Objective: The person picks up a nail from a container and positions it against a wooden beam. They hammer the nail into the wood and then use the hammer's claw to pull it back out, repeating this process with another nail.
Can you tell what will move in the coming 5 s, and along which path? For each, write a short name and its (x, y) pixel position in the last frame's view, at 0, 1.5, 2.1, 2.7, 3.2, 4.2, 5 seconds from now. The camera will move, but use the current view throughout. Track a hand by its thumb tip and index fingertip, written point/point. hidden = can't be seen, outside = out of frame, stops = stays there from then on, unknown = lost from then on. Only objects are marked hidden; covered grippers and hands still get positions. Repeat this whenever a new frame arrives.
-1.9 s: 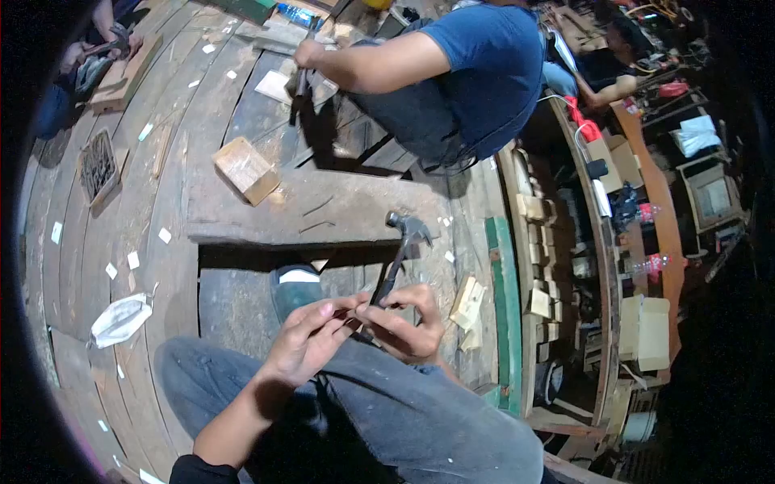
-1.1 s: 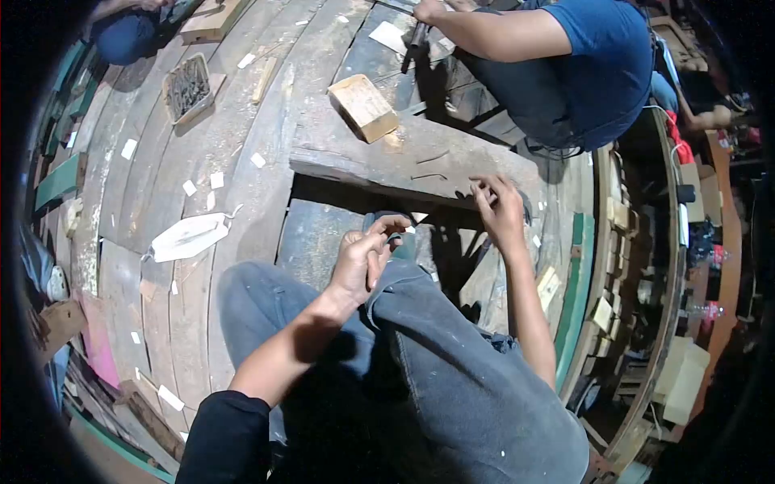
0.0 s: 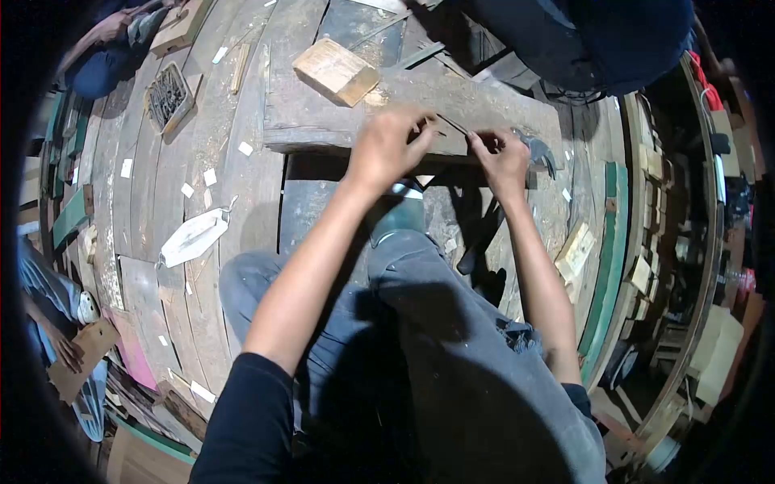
claw hammer with black handle: (509, 194) (510, 189) (520, 188) (525, 172) (507, 172) (549, 165) (518, 182)
slightly bent nail: (453, 125) (465, 140) stops
left hand: (436, 130)/(433, 113) (467, 150)/(475, 177) (466, 153)/(465, 177) (463, 155)/(465, 176) (465, 151)/(463, 179) (467, 156)/(464, 179) (465, 157)/(471, 177)
right hand: (473, 137)/(479, 134) (497, 209)/(506, 201) (505, 228)/(506, 227) (519, 238)/(533, 205) (523, 242)/(524, 202) (536, 237)/(551, 198) (522, 248)/(534, 214)

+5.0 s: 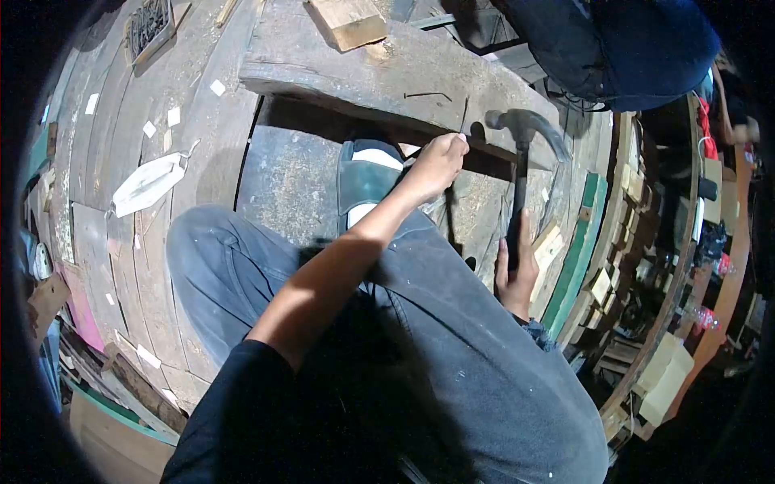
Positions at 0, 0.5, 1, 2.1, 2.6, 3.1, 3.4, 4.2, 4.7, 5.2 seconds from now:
claw hammer with black handle: (521, 175) (522, 165) (552, 167) (507, 156) (517, 144) (517, 167) (502, 167) (503, 157) (519, 169) (500, 174)
slightly bent nail: (465, 115) (465, 113) (464, 112) (461, 113) (462, 112) (463, 112) (462, 112) (458, 118) (428, 121) (348, 86)
left hand: (462, 136)/(463, 158) (465, 132)/(465, 155) (463, 132)/(462, 154) (458, 131)/(456, 156) (458, 128)/(460, 154) (459, 132)/(456, 152) (461, 129)/(459, 149) (455, 132)/(449, 152) (407, 124)/(403, 147) (324, 96)/(317, 112)
right hand: (504, 243)/(525, 212) (504, 233)/(523, 199) (512, 247)/(539, 215) (496, 234)/(516, 193) (509, 227)/(526, 183) (507, 243)/(526, 205) (496, 239)/(512, 199) (493, 225)/(511, 187) (496, 221)/(518, 194) (464, 206)/(487, 195)

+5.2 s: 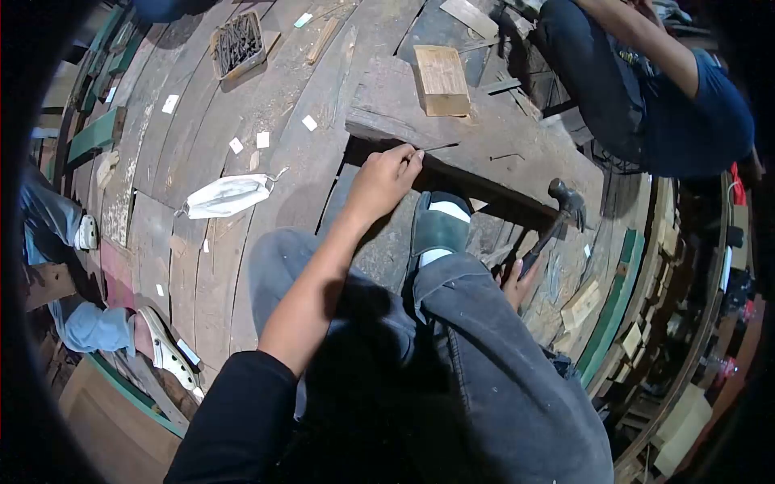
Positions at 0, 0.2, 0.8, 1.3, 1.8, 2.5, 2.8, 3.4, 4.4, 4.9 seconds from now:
claw hammer with black handle: (551, 231) (550, 232) (549, 235) (548, 235) (559, 235) (509, 205) (558, 193) (524, 200) (504, 201) (507, 203)
slightly bent nail: (440, 148) (440, 147) (442, 158) (442, 153) (446, 133) (444, 138) (446, 137) (445, 139) (442, 145) (236, 63)
left hand: (420, 154)/(410, 165) (422, 154)/(412, 161) (423, 157)/(411, 163) (423, 153)/(417, 138) (422, 133)/(418, 119) (423, 130)/(418, 116) (424, 129)/(419, 117) (422, 130)/(415, 116) (420, 146)/(421, 129) (231, 59)/(226, 57)
right hand: (520, 258)/(538, 250) (520, 260)/(539, 251) (520, 261)/(539, 253) (519, 261)/(539, 252) (536, 278)/(560, 259) (511, 274)/(525, 236) (520, 274)/(545, 236) (518, 271)/(537, 235) (490, 262)/(509, 229) (491, 257)/(512, 235)

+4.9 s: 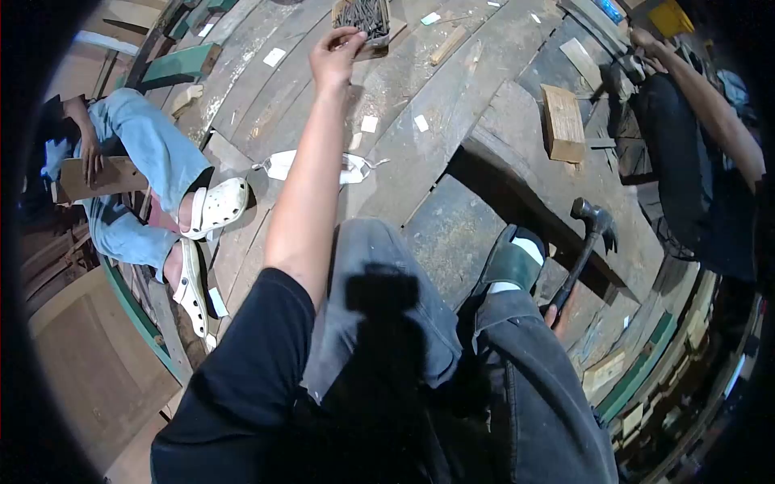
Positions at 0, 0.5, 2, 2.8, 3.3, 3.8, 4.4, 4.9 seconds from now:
claw hammer with black handle: (581, 258) (580, 267) (604, 285) (612, 283) (612, 280) (615, 281) (602, 274) (601, 277)
left hand: (363, 34)/(357, 30) (366, 7)/(360, 1) (577, 200)/(578, 189) (572, 204)/(580, 195) (576, 214)/(577, 202) stops
right hand: (553, 304)/(576, 288) (552, 314)/(575, 297) (569, 318)/(569, 313) (578, 322)/(571, 327) (581, 327)/(577, 327) (585, 329)/(585, 322) (576, 327)/(580, 318) (572, 332)/(579, 320)

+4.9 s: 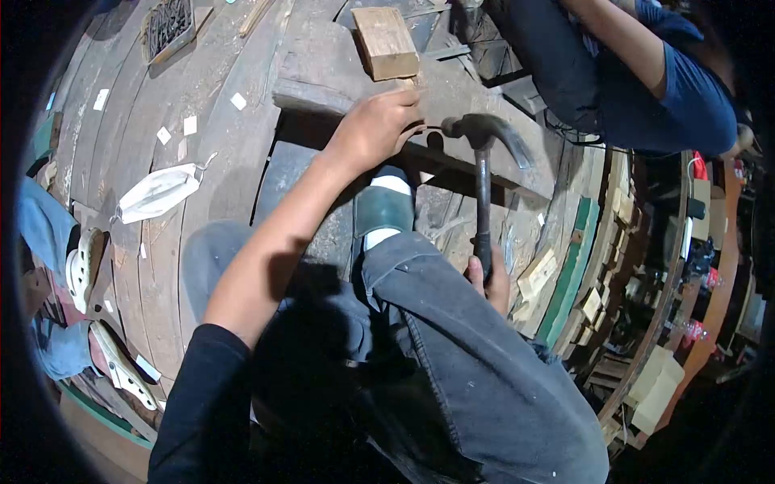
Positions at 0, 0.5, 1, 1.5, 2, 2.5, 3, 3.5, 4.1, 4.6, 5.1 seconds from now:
claw hammer with black handle: (483, 188) (493, 184) (532, 189) (480, 186) (491, 194) (507, 203) (496, 201) (497, 202) (495, 206) (474, 225) (474, 225)
right hand: (471, 258)/(476, 241) (480, 255)/(484, 241) (500, 255)/(499, 247) (472, 252)/(477, 244) (475, 260)/(480, 252) (491, 248)/(501, 241) (468, 240)/(478, 231) (464, 241)/(478, 233) (456, 244)/(470, 235) (547, 179)/(572, 161) (645, 81)/(632, 49)

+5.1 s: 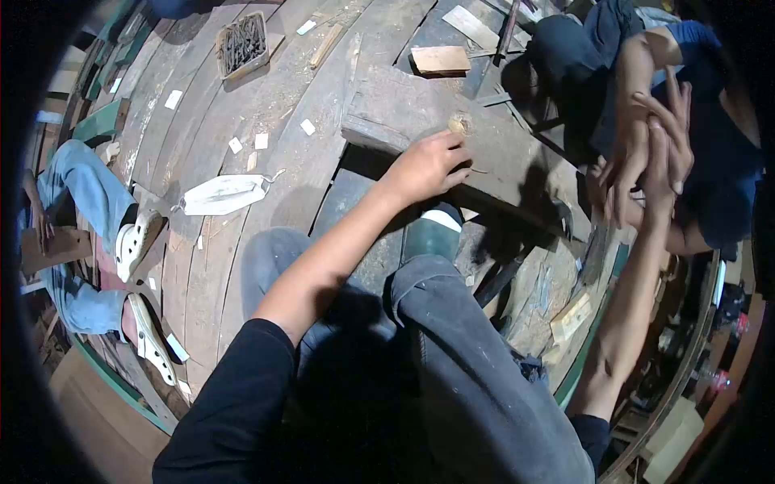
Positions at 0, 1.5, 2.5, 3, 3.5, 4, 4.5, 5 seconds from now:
claw hammer with black handle: (506, 273) (506, 273) (508, 255) (558, 218) (542, 201) (529, 179) (529, 179) (540, 181)
nail with hooked tip: (477, 171) hidden (478, 151) stops
left hand: (467, 173)/(465, 158) (347, 6)/(345, 4) (468, 150)/(466, 141) (474, 148)/(471, 137) (470, 152)/(469, 142) stops
right hand: (658, 121)/(646, 92) (574, 81)/(578, 80) (486, 279)/(488, 281) (533, 266)/(537, 256) (525, 252)/(530, 240) (519, 239)/(539, 196) (525, 245)/(541, 198) (526, 246)/(545, 200)

